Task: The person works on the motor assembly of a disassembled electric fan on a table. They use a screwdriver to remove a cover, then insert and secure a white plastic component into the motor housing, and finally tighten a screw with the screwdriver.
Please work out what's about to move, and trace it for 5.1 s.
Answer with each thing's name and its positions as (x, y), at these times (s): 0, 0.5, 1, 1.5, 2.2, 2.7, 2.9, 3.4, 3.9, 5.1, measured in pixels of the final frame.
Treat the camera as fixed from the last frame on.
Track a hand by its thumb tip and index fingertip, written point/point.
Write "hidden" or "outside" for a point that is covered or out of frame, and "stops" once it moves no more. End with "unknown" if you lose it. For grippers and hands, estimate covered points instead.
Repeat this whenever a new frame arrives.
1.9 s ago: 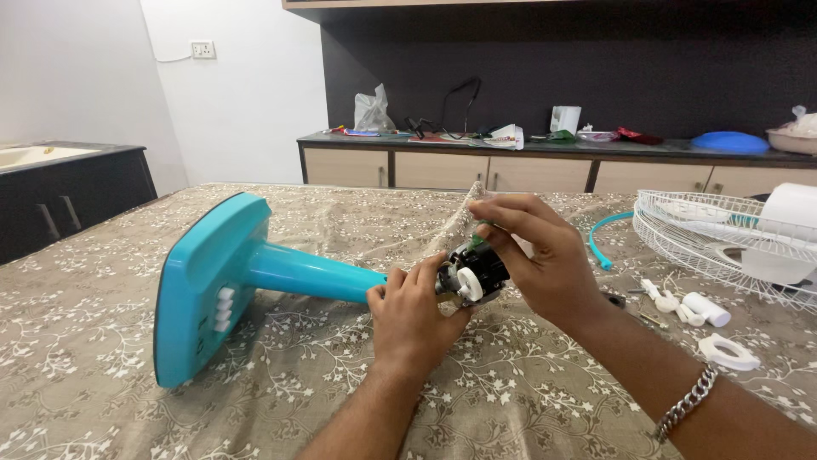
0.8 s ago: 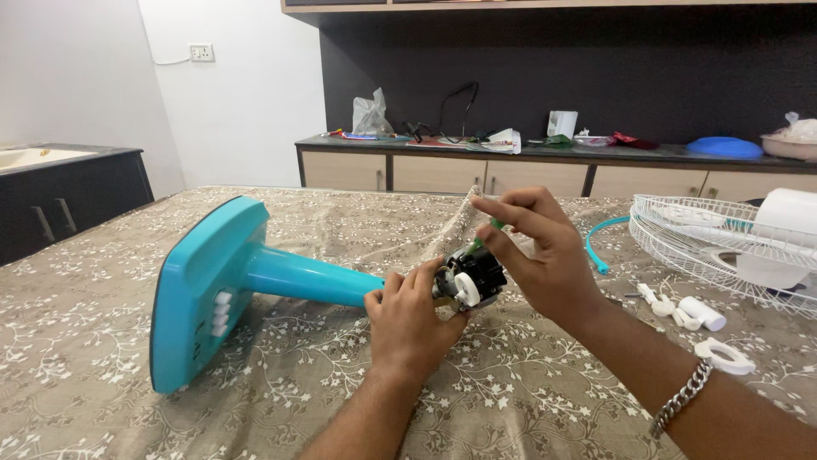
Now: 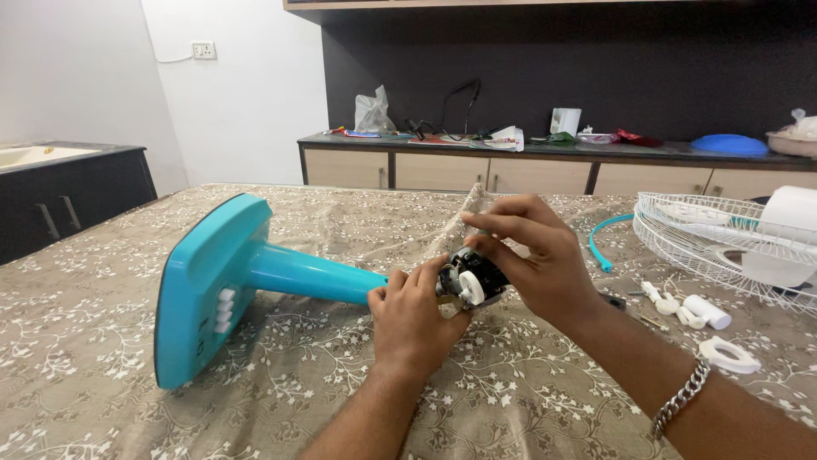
right hand: (474, 246)/(466, 217) (468, 243)/(459, 217) (475, 240)/(466, 207) (484, 231)/(471, 196) (475, 239)/(464, 210) (478, 243)/(466, 210) (501, 233)/(473, 209) (494, 228)/(472, 207) (484, 236)/(466, 203) (492, 242)/(475, 216)

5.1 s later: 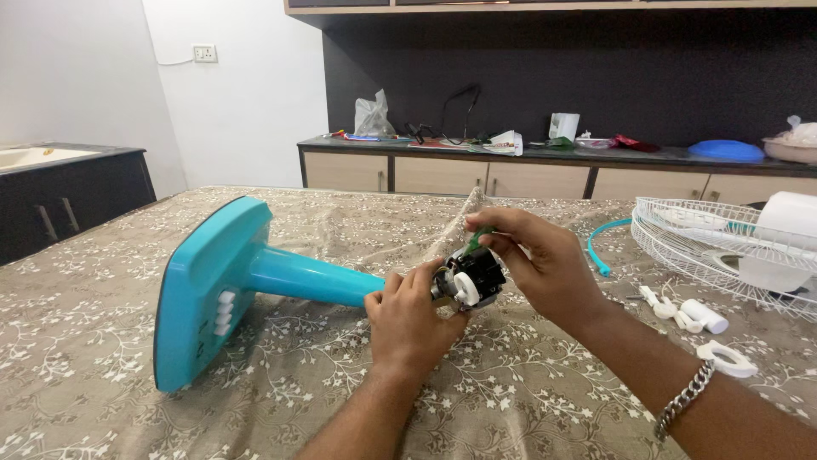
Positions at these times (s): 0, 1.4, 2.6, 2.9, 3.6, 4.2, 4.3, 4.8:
green screwdriver: (477, 239) (479, 247) (478, 247) (483, 236) (478, 268) (529, 250) (526, 249) (510, 267)
right hand: (491, 244)/(475, 219) (468, 263)/(471, 241) (466, 263)/(470, 235) (466, 257)/(480, 223) (496, 271)/(483, 246) (547, 245)/(546, 236) (544, 244)/(545, 234) (510, 286)/(524, 260)

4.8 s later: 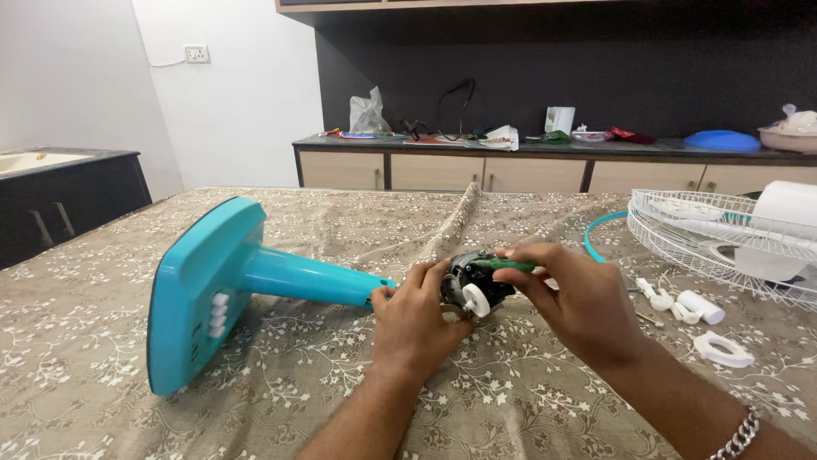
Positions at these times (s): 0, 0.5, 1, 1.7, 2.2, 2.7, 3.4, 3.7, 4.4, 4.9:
fan motor assembly: (475, 284) (473, 285) (473, 283) (476, 288) (485, 294) (486, 299) stops
green screwdriver: (504, 264) (506, 273) (508, 272) (517, 285) (519, 301) (508, 299) (505, 293) (502, 294) (513, 300) (594, 299)
left hand: (471, 323)/(445, 261) (473, 324)/(444, 261) (470, 322)/(443, 260) (473, 325)/(446, 263) (474, 328)/(457, 271) (465, 328)/(458, 272) (468, 332)/(458, 276) (466, 331)/(459, 277) (464, 330)/(460, 276) (458, 338)/(456, 277)
right hand: (505, 283)/(518, 257) (500, 292)/(515, 266) (505, 288)/(520, 269) (514, 302)/(539, 294) (519, 313)/(532, 305) (514, 303)/(526, 313) (514, 290)/(535, 315) (511, 294)/(535, 320) (526, 300)/(523, 320) (606, 311)/(601, 317)

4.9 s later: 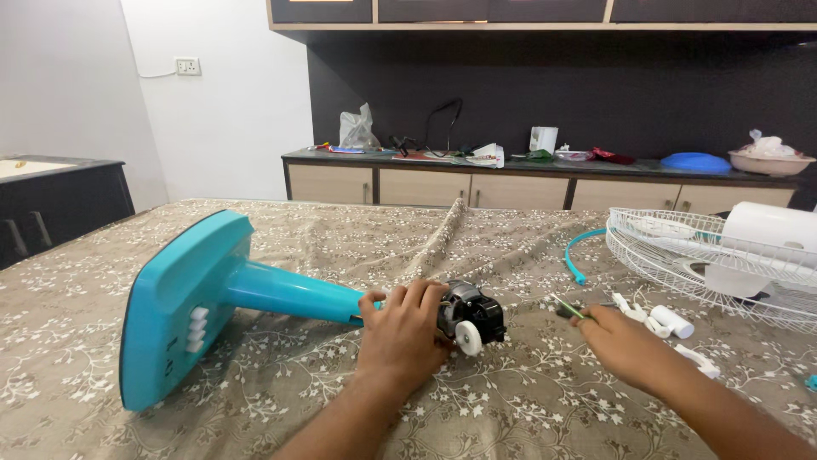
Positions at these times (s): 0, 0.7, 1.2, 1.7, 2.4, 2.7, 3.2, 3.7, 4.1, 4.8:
fan motor assembly: (468, 314) (475, 314) (470, 322) (467, 328) (456, 316) (449, 315) (452, 314) (460, 314) stops
green screwdriver: (576, 313) (619, 361) stops
black plastic gearbox cover: (568, 310) (568, 310) (568, 310) (568, 310) (568, 310) (568, 310) (568, 310) (579, 314) (581, 312) (512, 274)
left hand: (445, 350)/(443, 290) (446, 340)/(462, 283) (435, 333)/(457, 287) (325, 296)/(279, 303) (340, 291)/(340, 315) (414, 352)/(402, 285) (433, 356)/(434, 296) (434, 347)/(427, 297) stops
right hand: (588, 325)/(583, 330) (526, 353)/(531, 268) (486, 369)/(467, 285) (485, 368)/(441, 290) (451, 359)/(446, 289) (456, 353)/(445, 289) (452, 360)/(443, 278) (589, 318)/(598, 315) (593, 310)/(595, 301) (526, 282)/(523, 278)

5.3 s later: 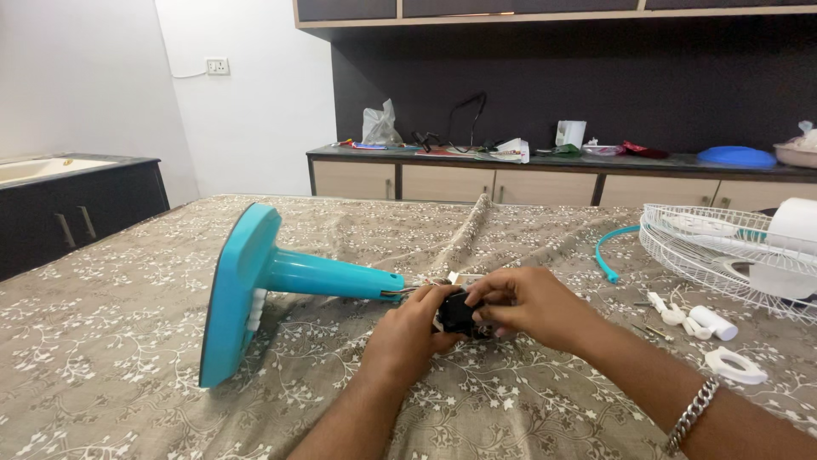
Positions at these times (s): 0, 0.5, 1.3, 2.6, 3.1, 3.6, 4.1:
left hand: (459, 344)/(450, 289) (460, 345)/(452, 287) (460, 330)/(455, 294) (459, 320)/(455, 293) (455, 319)/(452, 290) (442, 311)/(437, 288) (436, 309)/(433, 280)
right hand: (480, 314)/(470, 304) (473, 301)/(452, 291) (469, 309)/(448, 301) (482, 357)/(486, 280) (485, 352)/(484, 281) (495, 355)/(495, 266) (483, 349)/(499, 280)

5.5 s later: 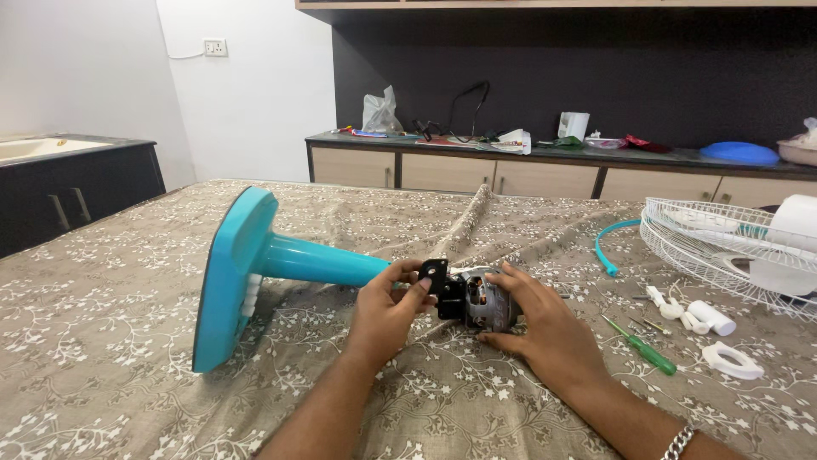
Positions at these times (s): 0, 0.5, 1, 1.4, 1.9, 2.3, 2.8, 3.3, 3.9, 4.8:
black plastic gearbox cover: (434, 275) (451, 297) (451, 298) (450, 297) (452, 296) (450, 297) (450, 297) (454, 294) (473, 296) (568, 330)
left hand: (429, 284)/(428, 269) (446, 313)/(441, 282) (446, 311)/(447, 278) (444, 310)/(449, 277) (447, 312)/(439, 282) (448, 311)/(449, 278) (459, 316)/(454, 274) (456, 302)/(457, 283) (463, 293)/(459, 266) (462, 264)/(455, 264)
right hand: (479, 343)/(491, 274) (478, 344)/(492, 274) (480, 343)/(491, 272) (480, 342)/(490, 272) (486, 340)/(488, 271) (483, 340)/(486, 270) (484, 340)/(488, 271) (499, 326)/(486, 267) (491, 326)/(506, 270) (643, 286)/(649, 283)

